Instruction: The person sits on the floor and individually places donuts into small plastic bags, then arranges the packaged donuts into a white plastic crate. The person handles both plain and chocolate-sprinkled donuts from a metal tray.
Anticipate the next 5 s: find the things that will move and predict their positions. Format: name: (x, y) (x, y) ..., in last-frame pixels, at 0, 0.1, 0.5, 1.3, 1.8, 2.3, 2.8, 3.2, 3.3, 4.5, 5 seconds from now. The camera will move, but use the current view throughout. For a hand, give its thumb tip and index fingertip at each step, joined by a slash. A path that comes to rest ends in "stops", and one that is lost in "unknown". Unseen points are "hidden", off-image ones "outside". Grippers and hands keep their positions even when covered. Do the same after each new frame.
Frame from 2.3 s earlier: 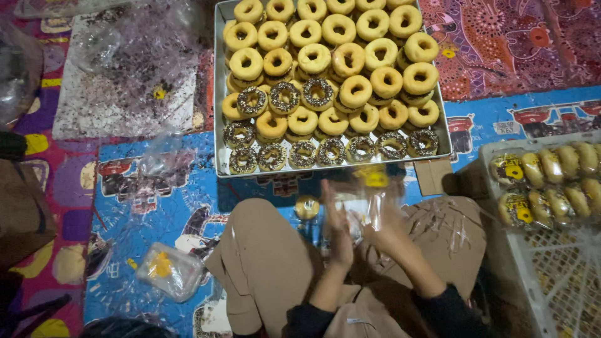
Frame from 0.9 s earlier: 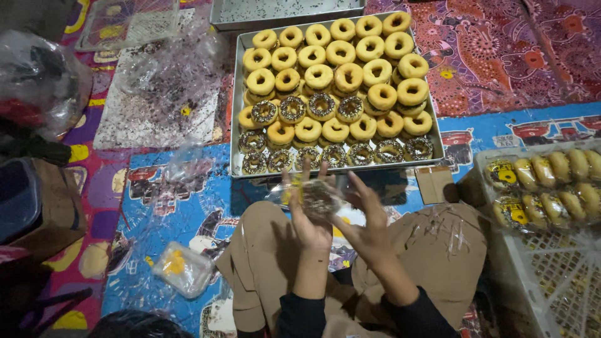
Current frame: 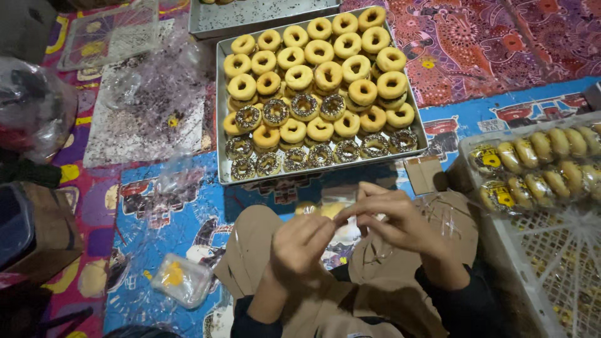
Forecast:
chocolate-sprinkled donut: (331, 210) (318, 209) (298, 243) (301, 209) stops
chocolate-sprinkled donut: (362, 92) (362, 92) (362, 92) (362, 92) (362, 92) (356, 89) (322, 202) (296, 200) (285, 195) (292, 249) (284, 238)
small clear bag with yellow logo: (331, 212) (320, 212) (298, 238) (301, 209) stops
small clear bag with yellow logo: hidden hidden hidden (334, 220) (365, 208) (280, 193) (294, 188) (279, 191) (275, 192) (292, 245) (284, 238)
left hand: (336, 251)/(330, 224) (332, 246)/(331, 227) (282, 221)/(284, 214) (292, 206)/(288, 208) (362, 208)/(360, 200) (262, 189)/(267, 185) (282, 184)/(283, 174) (277, 189)/(283, 170) (278, 194)/(282, 172) (273, 201)/(276, 201) (273, 238)/(270, 247)
right hand: (355, 223)/(343, 213) (344, 232)/(340, 221) (416, 199)/(419, 194) (340, 214)/(343, 212) (359, 218)/(354, 207) (340, 98)/(358, 77) (312, 220)/(342, 169) (311, 212)/(322, 173) (312, 214)/(323, 185) (346, 222)/(337, 197) (296, 240)/(301, 248)

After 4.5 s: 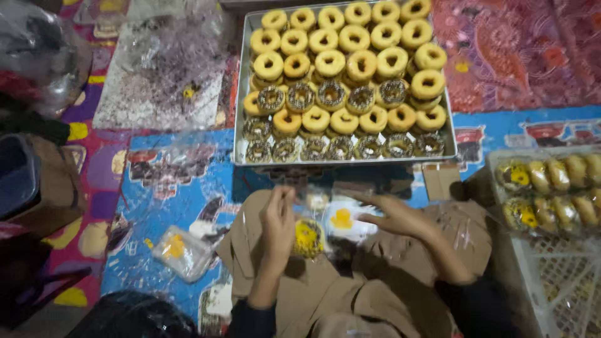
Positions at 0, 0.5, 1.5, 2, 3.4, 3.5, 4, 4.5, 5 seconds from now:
bagged donut: hidden hidden (311, 268) (569, 246) (531, 254) stops
chocolate-sprinkled donut: (317, 200) (317, 200) (310, 254) (587, 244) (556, 249) stops
chocolate-sprinkled donut: (307, 238) (294, 226) (308, 242) hidden (578, 251) stops
small clear bag with yellow logo: (317, 200) (317, 200) (310, 254) hidden hidden hidden hidden hidden hidden
small clear bag with yellow logo: (307, 235) (294, 225) (310, 241) hidden hidden hidden hidden hidden hidden
small clear bag with yellow logo: hidden hidden hidden hidden hidden hidden (342, 206) (337, 184) (286, 181)
left hand: (293, 188)/(296, 188) (284, 224)/(279, 233) (334, 262)/(317, 214) (502, 284)/(509, 249) (410, 217)/(394, 194) (356, 208)/(343, 196) (316, 196)/(314, 194) (308, 191)/(320, 179) (271, 185)/(282, 179)
right hand: (362, 217)/(355, 191) (306, 229)/(310, 238) (310, 282)/(307, 232) (556, 250)/outside (556, 261)/(569, 253) (447, 233)/(455, 217) (343, 198)/(346, 198) (333, 211)/(333, 190) (351, 104)/(374, 81)

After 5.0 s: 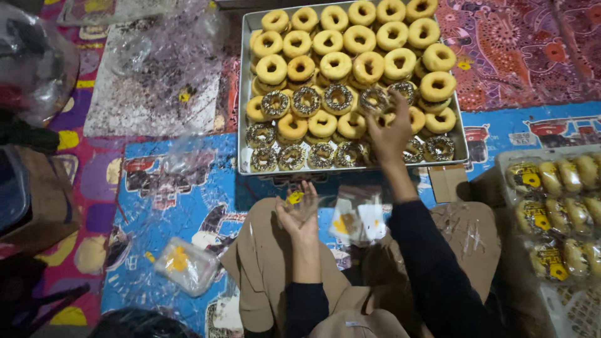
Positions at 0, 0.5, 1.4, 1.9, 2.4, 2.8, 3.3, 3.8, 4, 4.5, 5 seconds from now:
chocolate-sprinkled donut: (374, 100) (326, 201) (380, 245) (303, 221) (321, 208) stops
small clear bag with yellow logo: (296, 195) (321, 200) (397, 255) (306, 222) (323, 207) (328, 207) stops
small clear bag with yellow logo: hidden hidden hidden hidden hidden hidden hidden (356, 213) (363, 206) (396, 204) (427, 189)
left hand: (278, 199)/(289, 192) (313, 202)/(307, 182) (383, 269)/(388, 254) (295, 219)/(285, 223) (319, 206)/(312, 201) (404, 232)/(406, 228) (338, 216)/(332, 207) (337, 214)/(334, 208) (376, 219)/(360, 194) (389, 202)/(403, 208) (454, 241)/(460, 233)
right hand: (365, 117)/(390, 93) (341, 229)/(375, 188) (392, 264)/(384, 255) (320, 222)/(319, 227) (351, 209)/(353, 208) (383, 216)/(385, 193) (369, 193)/(378, 195) (364, 183)/(363, 179) (378, 213)/(376, 207) (414, 226)/(414, 209) (400, 235)/(405, 215)

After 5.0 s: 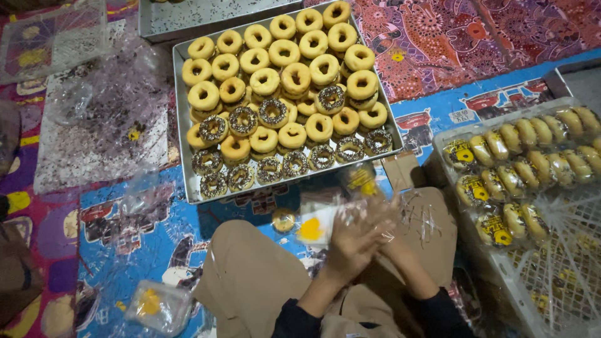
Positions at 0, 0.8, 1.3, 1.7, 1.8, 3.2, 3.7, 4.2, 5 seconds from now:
chocolate-sprinkled donut: (362, 84) (327, 173) (312, 200) (318, 221) (325, 204) (270, 221) (333, 271) (297, 298) (271, 227)
small clear bag with yellow logo: (362, 186) (268, 176) (279, 191) (267, 209) (275, 205) (274, 221) (334, 265) (297, 295) (271, 227)
left hand: (383, 233)/(387, 224) (253, 178)/(268, 163) (262, 188)/(272, 171) (260, 206)/(260, 188) (262, 203)/(272, 186) (296, 220)/(287, 186) (325, 259)/(319, 253) (286, 275)/(268, 241) (265, 225)/(262, 230)
right hand: (353, 234)/(353, 213) (330, 187)/(356, 140) (318, 219)/(341, 180) (325, 228)/(346, 176) (331, 216)/(358, 173) (325, 230)/(348, 190) (354, 247)/(338, 224) (412, 183)/(411, 179) (308, 224)/(313, 213)

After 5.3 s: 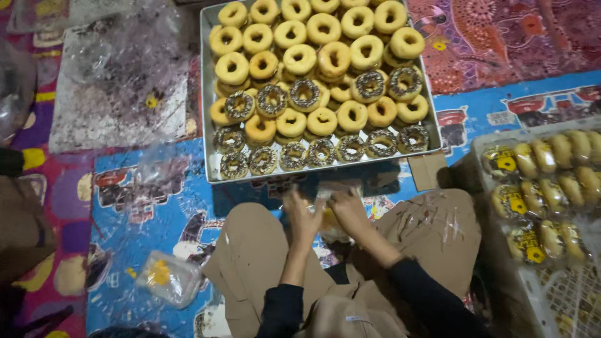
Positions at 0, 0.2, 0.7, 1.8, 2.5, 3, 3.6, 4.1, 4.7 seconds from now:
chocolate-sprinkled donut: hidden hidden hidden hidden hidden hidden (291, 274) (562, 234) (598, 210)
chocolate-sprinkled donut: (296, 204) (299, 202) (299, 202) (299, 202) hidden hidden (287, 258) (575, 230) outside
chocolate-sprinkled donut: (405, 83) (405, 83) (419, 67) (375, 263) (283, 229) (297, 198) (284, 243) (585, 226) outside
small clear bag with yellow logo: (329, 205) (374, 181) (289, 169) (372, 242) (283, 222) (297, 198) (282, 244) (582, 226) hidden
left hand: (319, 196)/(294, 183) (386, 217)/(393, 206) (270, 170)/(280, 165) (359, 251)/(356, 245) (267, 211)/(264, 213) (291, 200)/(281, 205) (305, 281)/(264, 231) (352, 266)/(336, 222) (319, 241)/(318, 225)
right hand: (334, 208)/(332, 207) (369, 210)/(370, 190) (406, 87)/(442, 48) (389, 247)/(385, 225) (302, 213)/(300, 205) (303, 200)/(312, 202) (297, 282)/(286, 232) (543, 248)/(590, 226) (592, 194)/outside

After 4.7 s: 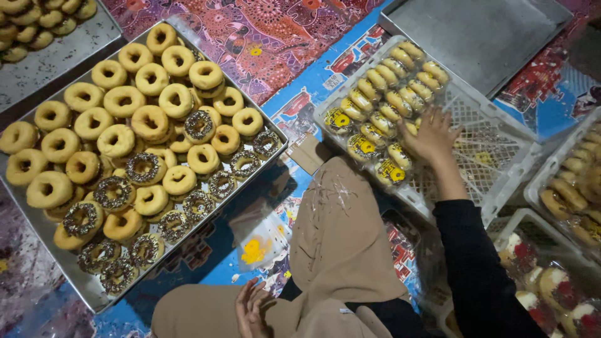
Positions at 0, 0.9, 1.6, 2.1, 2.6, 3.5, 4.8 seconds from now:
chocolate-sprinkled donut: (411, 131) (425, 122) stops
chocolate-sprinkled donut: (414, 142) (436, 115) stops
chocolate-sprinkled donut: (421, 136) (447, 109) stops
white plastic lattice crate lid: (432, 136) (432, 136) (413, 135) (409, 119) (421, 79) (428, 70) (424, 80)
white plastic crate: (408, 199) (408, 199) (421, 171) (420, 148) (432, 103) (442, 90) (496, 36)
left hand: (254, 299)/(246, 284) (243, 298)/(244, 293) (384, 183)/(379, 169) (385, 159)/(381, 145) (395, 113)/(395, 103) (416, 121)/(414, 113) (367, 94)/(359, 79)
right hand: (399, 123)/(432, 104) (254, 242)/(249, 226) (483, 194)/(490, 200) (480, 166)/(491, 172) (491, 120)/(508, 124) (483, 115)/(508, 113) (467, 143)/(481, 139)

